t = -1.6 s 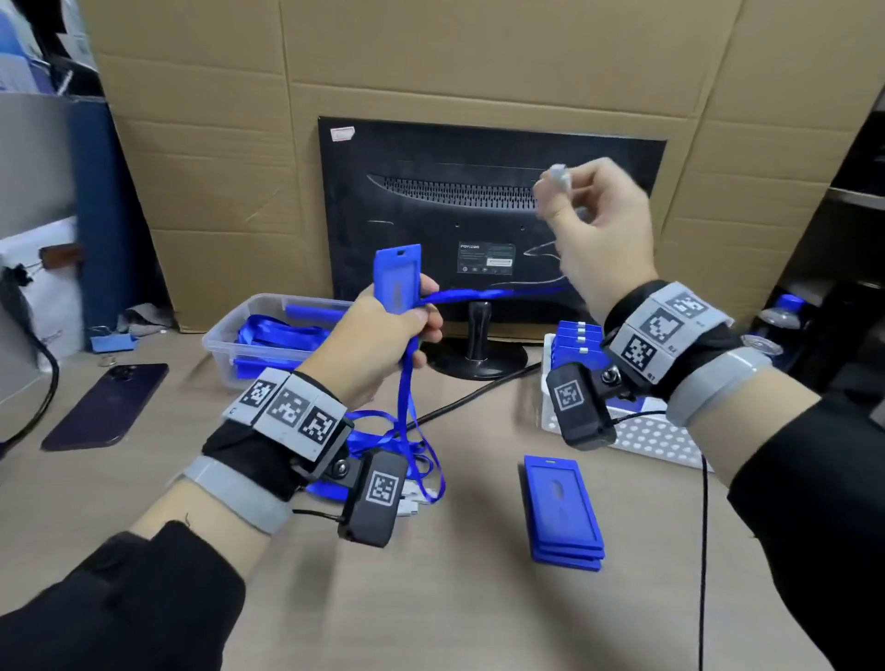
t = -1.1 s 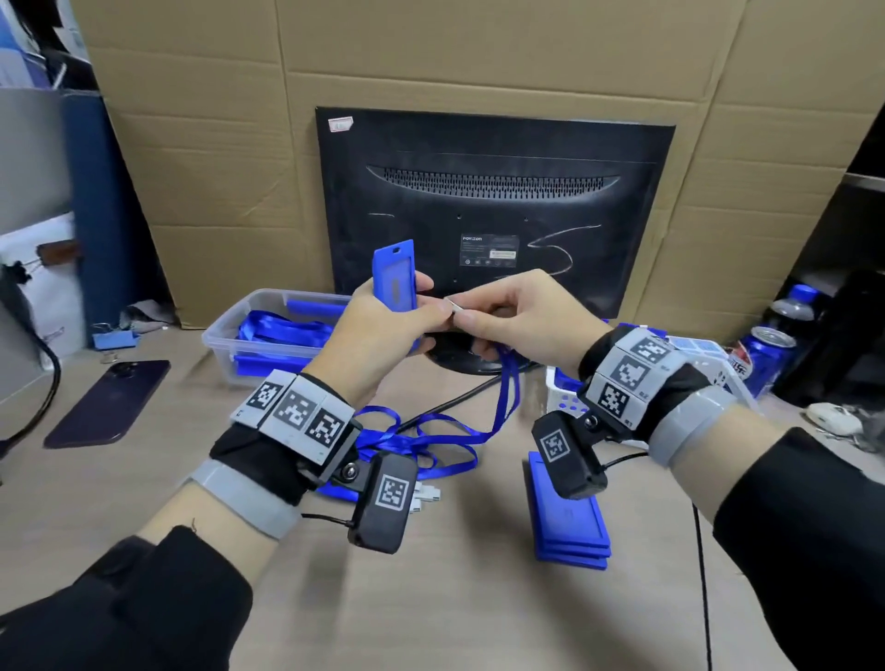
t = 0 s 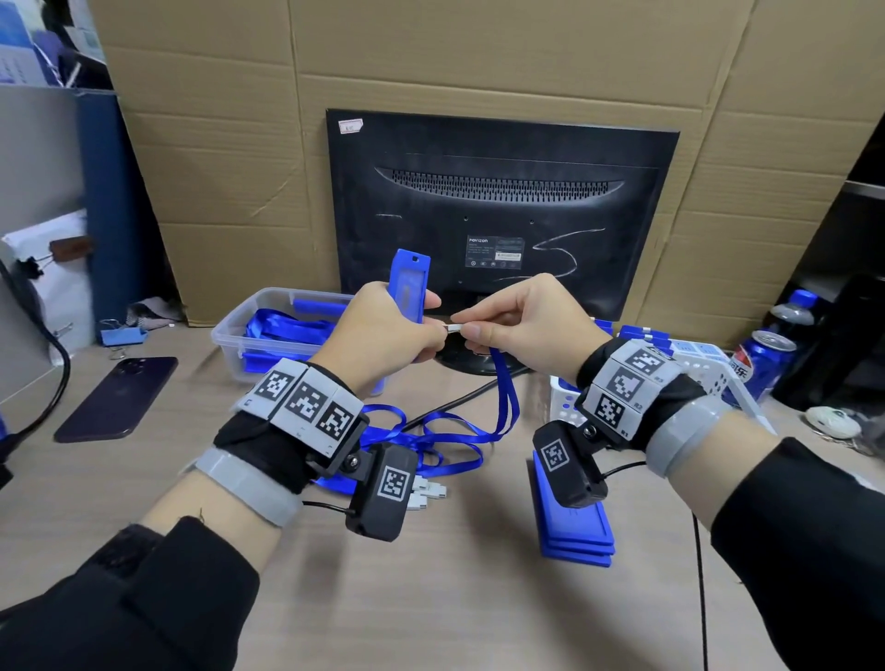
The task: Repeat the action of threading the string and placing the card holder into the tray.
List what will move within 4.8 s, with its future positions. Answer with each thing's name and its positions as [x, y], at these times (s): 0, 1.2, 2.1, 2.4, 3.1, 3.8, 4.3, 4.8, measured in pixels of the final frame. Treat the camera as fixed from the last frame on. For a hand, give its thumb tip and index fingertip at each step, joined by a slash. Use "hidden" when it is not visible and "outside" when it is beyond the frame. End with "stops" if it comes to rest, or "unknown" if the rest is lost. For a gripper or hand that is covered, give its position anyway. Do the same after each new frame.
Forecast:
blue card holder: [408, 286] [408, 306] [449, 366] [450, 369] [435, 375] [439, 371] [438, 370] [447, 337]
blue lanyard with white clip: [503, 392] [503, 390] [509, 371] [506, 377] [504, 395] [515, 401] [515, 400] [502, 396]
left hand: [445, 334]/[440, 308] [444, 333]/[442, 312] [473, 377]/[474, 376] [474, 379]/[476, 380] [468, 385]/[464, 379] [463, 384]/[457, 383] [463, 384]/[456, 382] [460, 351]/[469, 332]
right hand: [469, 330]/[457, 320] [476, 326]/[462, 315] [477, 313]/[498, 309] [469, 314]/[476, 321] [462, 348]/[465, 334] [486, 334]/[479, 336] [487, 332]/[474, 333] [488, 307]/[489, 349]

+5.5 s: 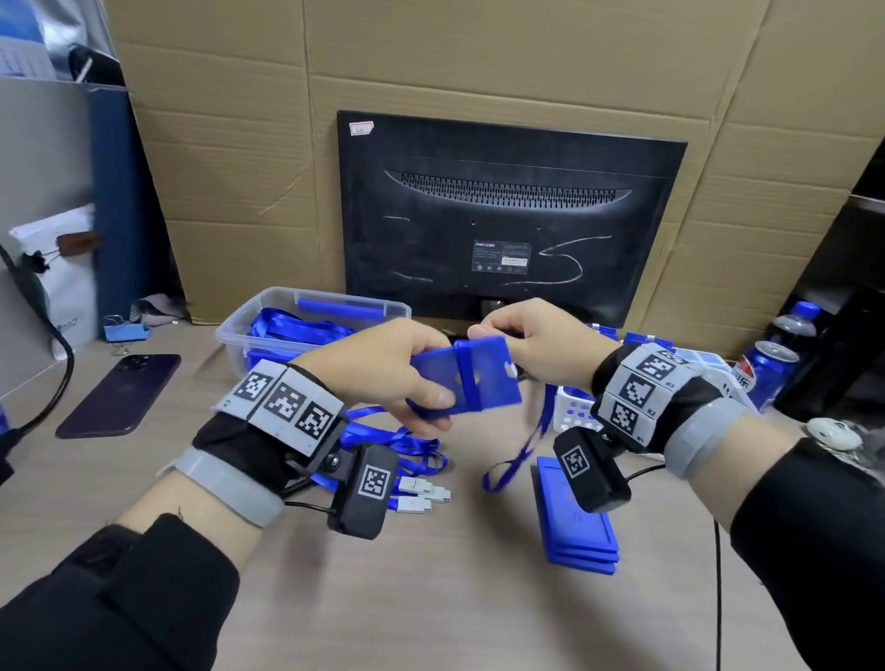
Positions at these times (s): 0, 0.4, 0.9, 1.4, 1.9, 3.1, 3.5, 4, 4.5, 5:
blue card holder: [465, 378] [436, 343] [466, 396] [430, 360] [449, 368] [573, 382] [620, 378] [688, 316] [671, 382] [647, 392]
blue lanyard with white clip: [506, 401] [486, 363] [466, 389] [439, 358] [455, 366] [581, 383] [633, 379] [701, 320] [675, 384] [650, 395]
left hand: [443, 399]/[455, 388] [428, 370]/[427, 349] [445, 414]/[453, 400] [413, 382]/[414, 366] [450, 369]/[430, 373] [551, 385]/[567, 384] [594, 382]/[605, 340] [644, 349]/[602, 306] [606, 349]/[566, 326] [592, 339]/[556, 339]
right hand: [472, 336]/[503, 361] [450, 365]/[461, 396] [477, 330]/[500, 361] [483, 349]/[476, 355] [471, 354]/[485, 347] [576, 378]/[577, 360] [639, 372]/[641, 359] [729, 315]/[735, 301] [700, 366]/[688, 354] [665, 378]/[652, 365]

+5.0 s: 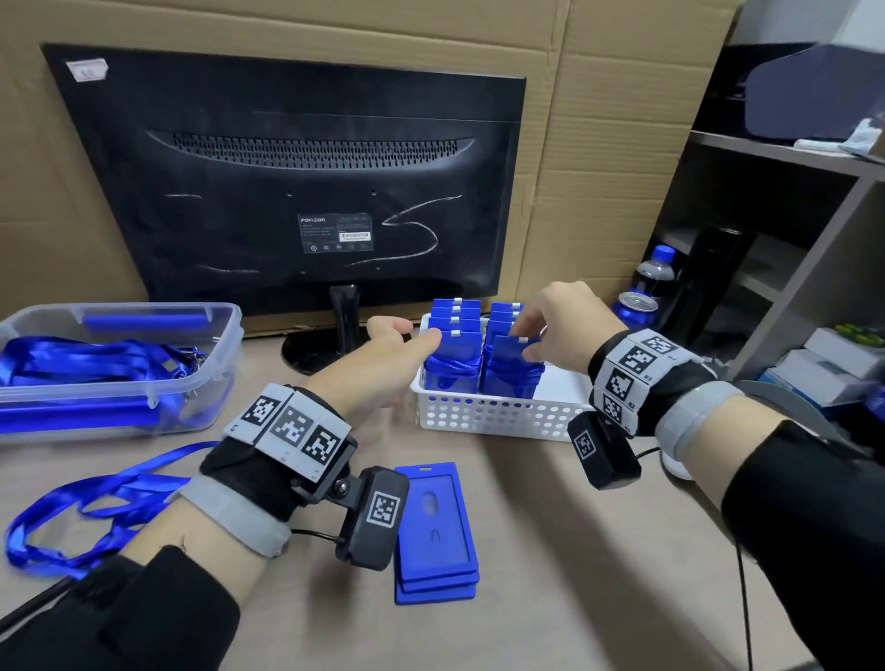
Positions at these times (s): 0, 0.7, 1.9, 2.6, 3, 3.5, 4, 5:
blue card holder: [434, 520] [434, 520] [435, 517] [262, 446] [91, 457] [127, 472] [94, 406] [155, 342]
blue lanyard with white clip: hidden hidden hidden hidden [179, 520] [193, 498] [168, 469] [332, 326]
left hand: [436, 323]/[406, 326] [437, 324]/[409, 329] [364, 368]/[369, 362] [293, 424]/[317, 418] [146, 445]/[172, 423] [191, 486]/[210, 445] [149, 402]/[161, 376] [223, 375]/[222, 319]
right hand: [528, 351]/[515, 338] [528, 350]/[519, 334] [434, 537]/[432, 464] [307, 410]/[331, 388] [244, 583]/[263, 530] [224, 474]/[244, 477] [201, 444]/[218, 406] [283, 164]/[288, 184]

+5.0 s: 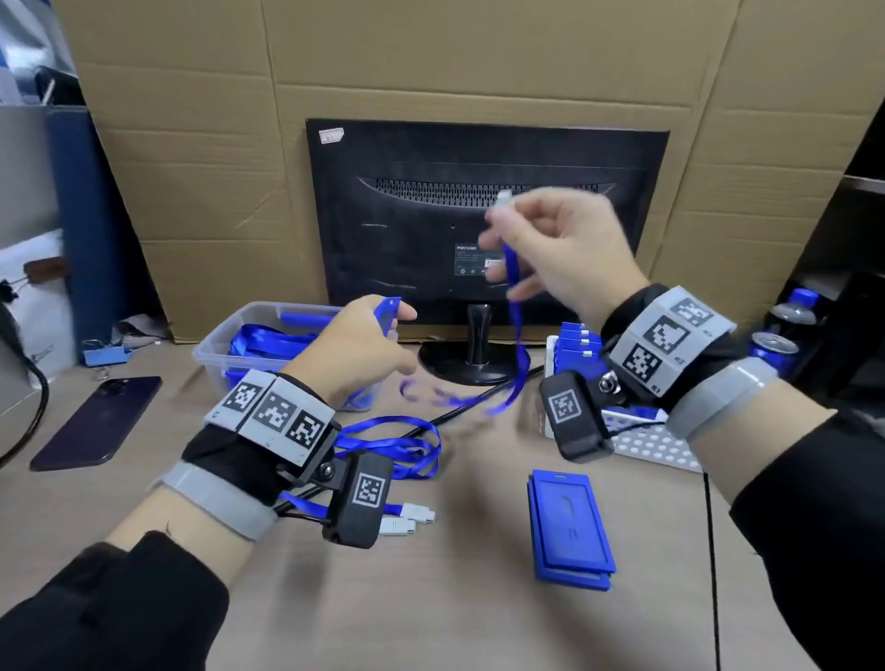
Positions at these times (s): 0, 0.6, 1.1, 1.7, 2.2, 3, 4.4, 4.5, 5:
blue card holder: [380, 332] [413, 322] [412, 330] [414, 333] [415, 332] [424, 335] [448, 356] [443, 359] [440, 363]
blue lanyard with white clip: [514, 332] [492, 411] [477, 420] [477, 419] [477, 421] [523, 380] [519, 385] stops
left hand: [419, 363]/[420, 320] [456, 312]/[448, 299] [449, 325]/[447, 312] [444, 335]/[447, 320] [446, 333]/[449, 320] [460, 322]/[466, 322] [478, 364]/[461, 330] [477, 364]/[458, 332] [475, 364]/[459, 343]
right hand: [502, 207]/[496, 222] [459, 334]/[482, 332] [468, 338]/[459, 329] [472, 340]/[460, 335] [472, 340]/[463, 330] [479, 313]/[480, 318] [470, 316]/[469, 333] [471, 311]/[470, 337] [473, 329]/[458, 325]

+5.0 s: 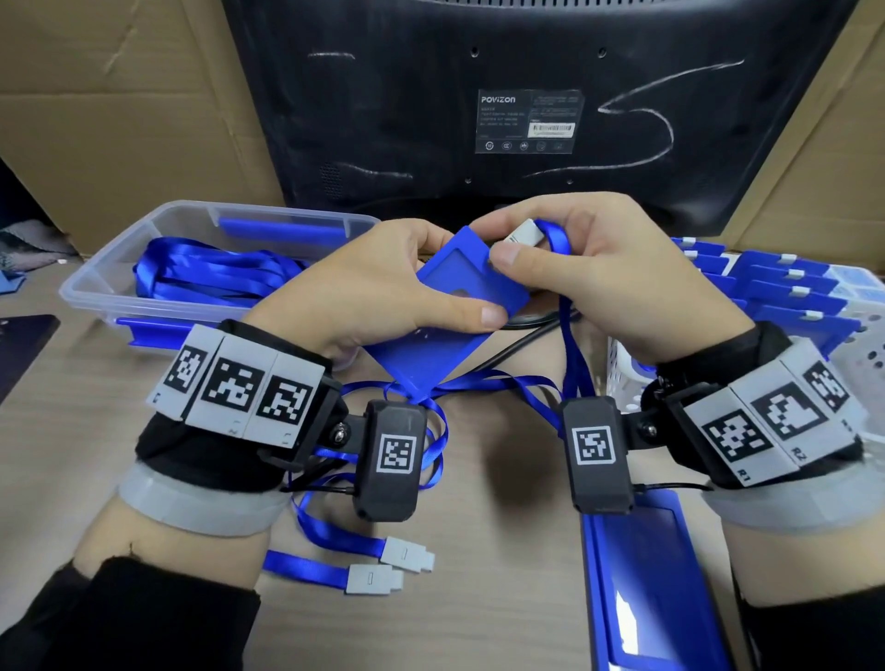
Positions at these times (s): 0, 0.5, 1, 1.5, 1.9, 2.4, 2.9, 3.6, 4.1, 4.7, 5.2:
blue card holder: [445, 313] [464, 283] [438, 247] [454, 378] [418, 291] [454, 419] [393, 364] [466, 427] [520, 410] [702, 327] outside
blue lanyard with white clip: [573, 360] [610, 358] [528, 443] [489, 371] [457, 314] [464, 402] [430, 364] [485, 427] [537, 410] [727, 330] outside
left hand: [507, 319]/[479, 276] [471, 321]/[477, 296] [445, 258]/[437, 245] [437, 394]/[414, 392] [405, 286]/[374, 271] [422, 401]/[392, 386] [390, 364]/[374, 336] [470, 409]/[457, 367] [468, 380]/[499, 359] [600, 328]/[642, 212] [841, 319]/[799, 211]
right hand: [506, 255]/[479, 245] [545, 218]/[505, 239] [489, 303]/[482, 357] [512, 316]/[559, 369] [455, 370]/[461, 447] [506, 307]/[572, 364] [502, 334]/[493, 345] [484, 414]/[488, 284] [521, 389]/[523, 321] [734, 315]/[737, 294] outside

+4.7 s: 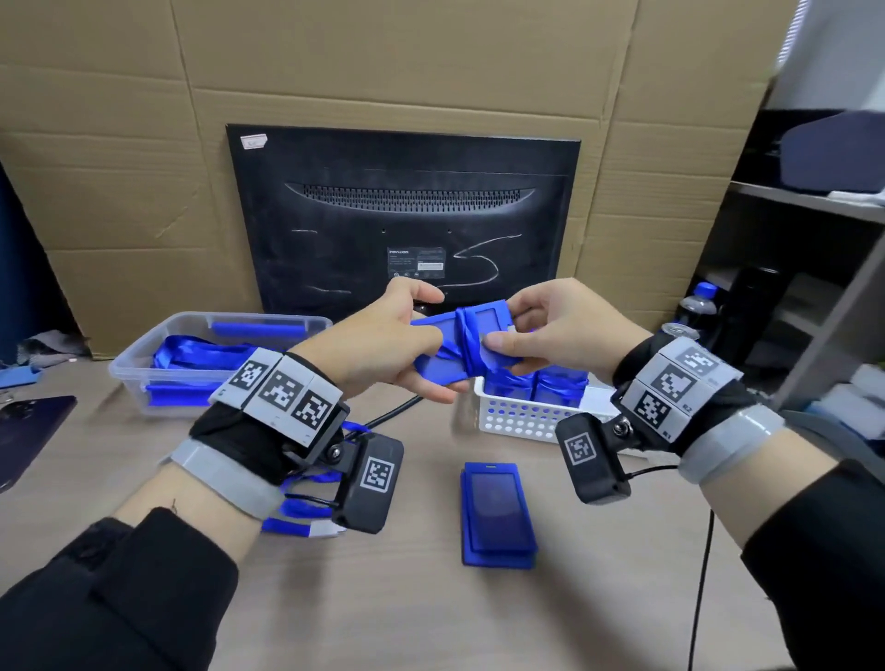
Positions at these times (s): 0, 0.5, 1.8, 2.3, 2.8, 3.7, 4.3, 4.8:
blue card holder: [465, 343] [627, 303] [611, 364] stops
blue lanyard with white clip: [473, 343] [629, 303] [611, 365] [612, 364] [611, 367] [607, 369] stops
left hand: [430, 348]/[444, 303] [533, 343]/[519, 302] [524, 309]/[481, 323] [513, 311]/[473, 320] [505, 318]/[464, 326] [506, 322]/[465, 329] [460, 388]/[463, 373] [416, 410]/[405, 402]
right hand: [487, 342]/[493, 335] [655, 298]/[655, 279] [621, 352]/[611, 340] [637, 341]/[622, 327] [639, 364]/[632, 331] [612, 362]/[621, 327] [504, 455]/[493, 431] [484, 530]/[513, 471]

